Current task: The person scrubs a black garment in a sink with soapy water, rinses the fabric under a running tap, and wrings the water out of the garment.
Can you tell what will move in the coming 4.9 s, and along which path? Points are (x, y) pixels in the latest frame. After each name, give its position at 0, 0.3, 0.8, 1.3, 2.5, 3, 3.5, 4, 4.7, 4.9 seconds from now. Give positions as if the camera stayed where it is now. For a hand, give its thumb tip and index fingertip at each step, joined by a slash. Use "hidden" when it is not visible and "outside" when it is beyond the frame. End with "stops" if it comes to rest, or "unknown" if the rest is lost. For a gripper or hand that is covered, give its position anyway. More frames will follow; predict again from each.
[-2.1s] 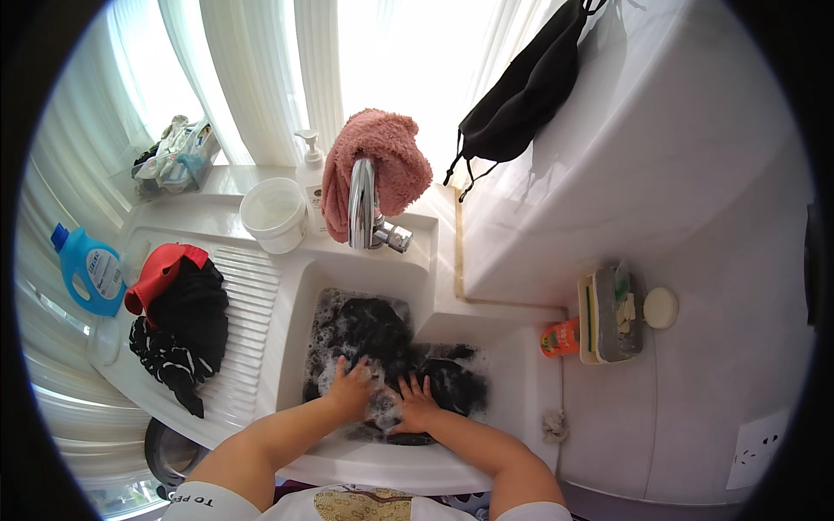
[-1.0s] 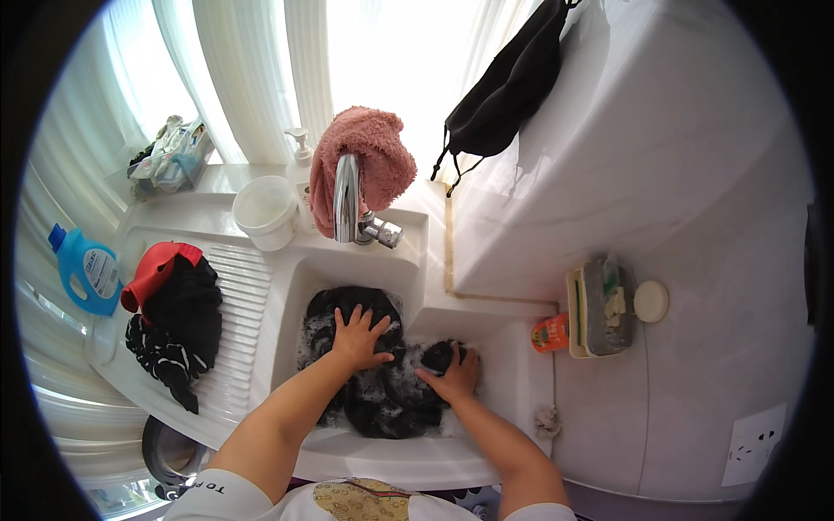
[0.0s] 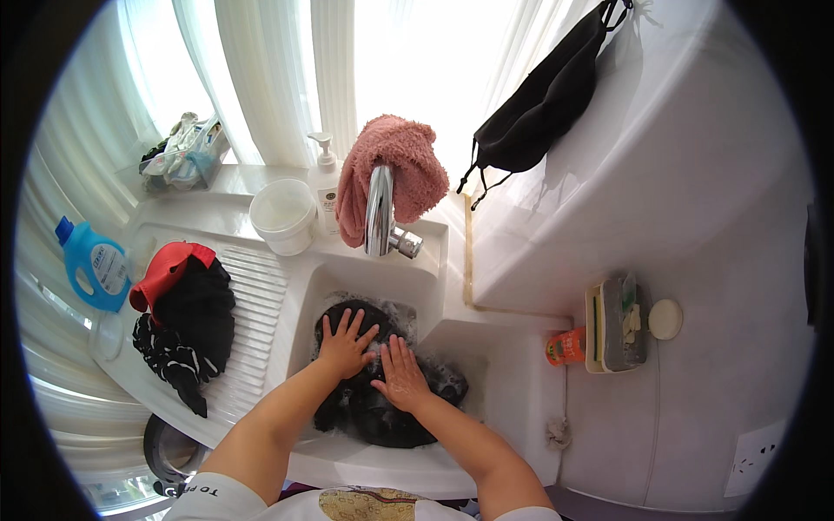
black garment: (382, 382) (387, 393) (385, 394) (387, 379) (388, 373) (388, 374) (395, 386) (379, 402) (386, 406) (386, 405)
left hand: (374, 353)/(375, 324) (369, 347)/(365, 339) (368, 347)/(360, 326) (387, 413)/(396, 379) (383, 401)/(388, 375) (354, 403)/(365, 362) (339, 364)/(349, 350) (378, 384)/(362, 343) (366, 390)/(355, 352) (366, 387)/(357, 349)
right hand: (376, 382)/(386, 346) (368, 368)/(376, 345) (354, 371)/(367, 336) (414, 414)/(410, 377) (409, 402)/(414, 363) (428, 425)/(433, 375) (447, 378)/(441, 366) (401, 405)/(416, 358) (366, 399)/(366, 347) (364, 393)/(367, 351)

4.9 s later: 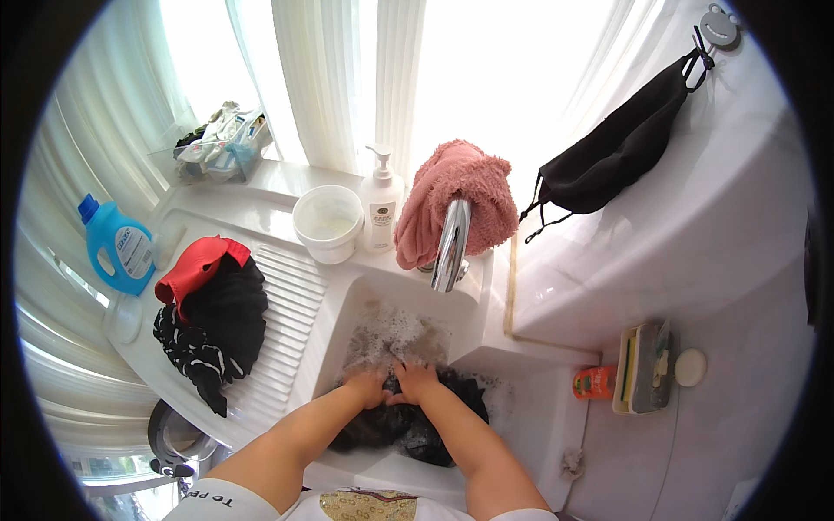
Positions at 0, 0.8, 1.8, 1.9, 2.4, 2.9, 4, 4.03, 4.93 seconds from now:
left hand: (389, 397)/(384, 359) (376, 423)/(375, 404) (412, 426)/(401, 418) (405, 443)/(400, 426) (411, 413)/(402, 400) (412, 372)/(401, 367) (394, 387)/(386, 380) (391, 385)/(385, 377) (401, 423)/(394, 415)
right hand: (387, 403)/(394, 362) (417, 440)/(409, 399) (413, 373)/(428, 357) (401, 399)/(412, 385) (399, 442)/(418, 413) (425, 398)/(442, 380) (399, 405)/(412, 394) (399, 401)/(412, 391) (418, 440)/(429, 410)

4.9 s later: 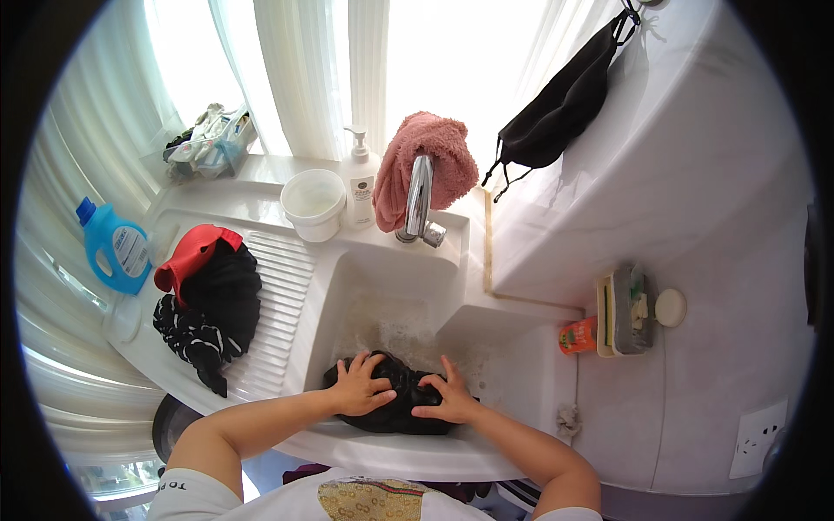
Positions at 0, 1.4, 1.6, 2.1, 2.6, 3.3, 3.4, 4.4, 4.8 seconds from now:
black garment: (395, 396) (400, 385) (397, 388) (404, 375) (397, 395) (391, 382) (392, 378) (396, 395) (395, 379)
left hand: (394, 396)/(388, 389) (399, 395)/(386, 367) (400, 380)/(384, 371) (381, 330)/(356, 321) (396, 381)/(385, 375) (389, 345)/(383, 342) (390, 343)/(383, 340) (397, 369)/(385, 368) (391, 325)/(379, 324)
right hand: (413, 412)/(422, 382) (399, 425)/(401, 379) (399, 403)/(403, 376) (450, 346)/(460, 344) (424, 377)/(430, 363) (392, 363)/(410, 355) (393, 358)/(412, 352) (392, 381)/(403, 374) (417, 342)/(425, 340)

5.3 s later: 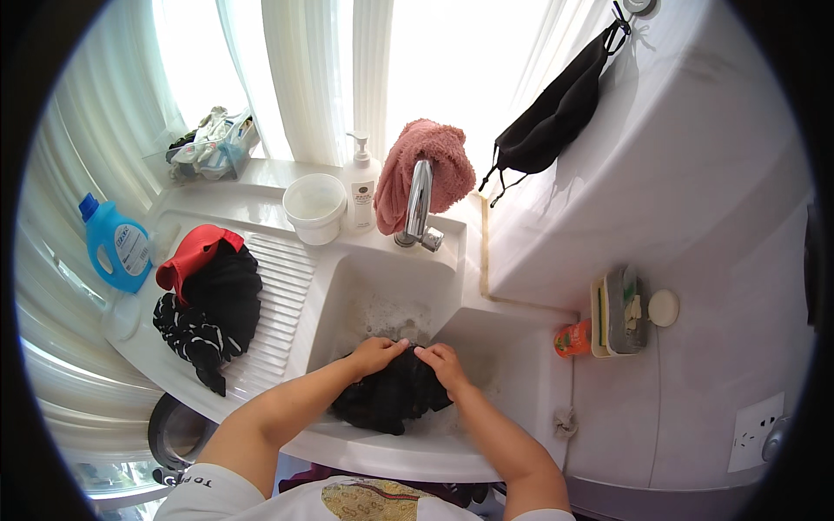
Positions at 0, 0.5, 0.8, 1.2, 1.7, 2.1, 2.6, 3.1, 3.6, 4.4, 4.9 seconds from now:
black garment: (390, 389) (396, 386) (391, 395) (401, 384) (390, 402) (386, 405) (389, 402) (386, 406) (392, 399) (389, 401) (385, 398)
round drain stopper: hidden hidden hidden hidden hidden hidden hidden hidden (435, 345) (469, 354) (469, 354)
left hand: (405, 346)/(398, 355) (399, 397)/(388, 384) (401, 363)/(390, 361) (393, 337)/(366, 330) (399, 395)/(386, 384) (404, 392)/(388, 387) (407, 391)/(395, 367) (406, 391)/(393, 367) (406, 386)/(393, 363) (399, 389)/(382, 370) (391, 358)/(375, 361)
right hand: (417, 357)/(421, 352) (391, 413)/(402, 381) (395, 377)/(407, 360) (451, 346)/(448, 357) (400, 428)/(410, 384) (387, 414)/(403, 389) (398, 351)/(400, 345) (390, 353)/(392, 344) (426, 360)/(439, 348) (388, 412)/(411, 372) (391, 379)/(401, 365)

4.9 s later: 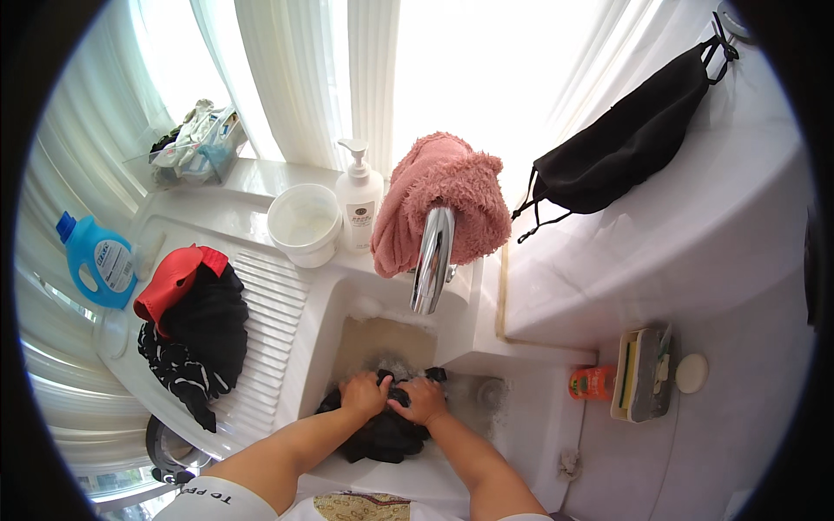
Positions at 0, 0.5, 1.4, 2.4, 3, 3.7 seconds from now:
black garment: (383, 421) (400, 443) (382, 416) stops
left hand: (390, 379)/(374, 379) (383, 403)/(379, 394) (388, 389)/(369, 379) (418, 434)/(410, 407) stops
right hand: (390, 402)/(400, 387) (433, 407)/(429, 393) (406, 399)/(427, 377) (449, 388)/(451, 387) (481, 386)/(496, 382) (425, 374)/(436, 370)

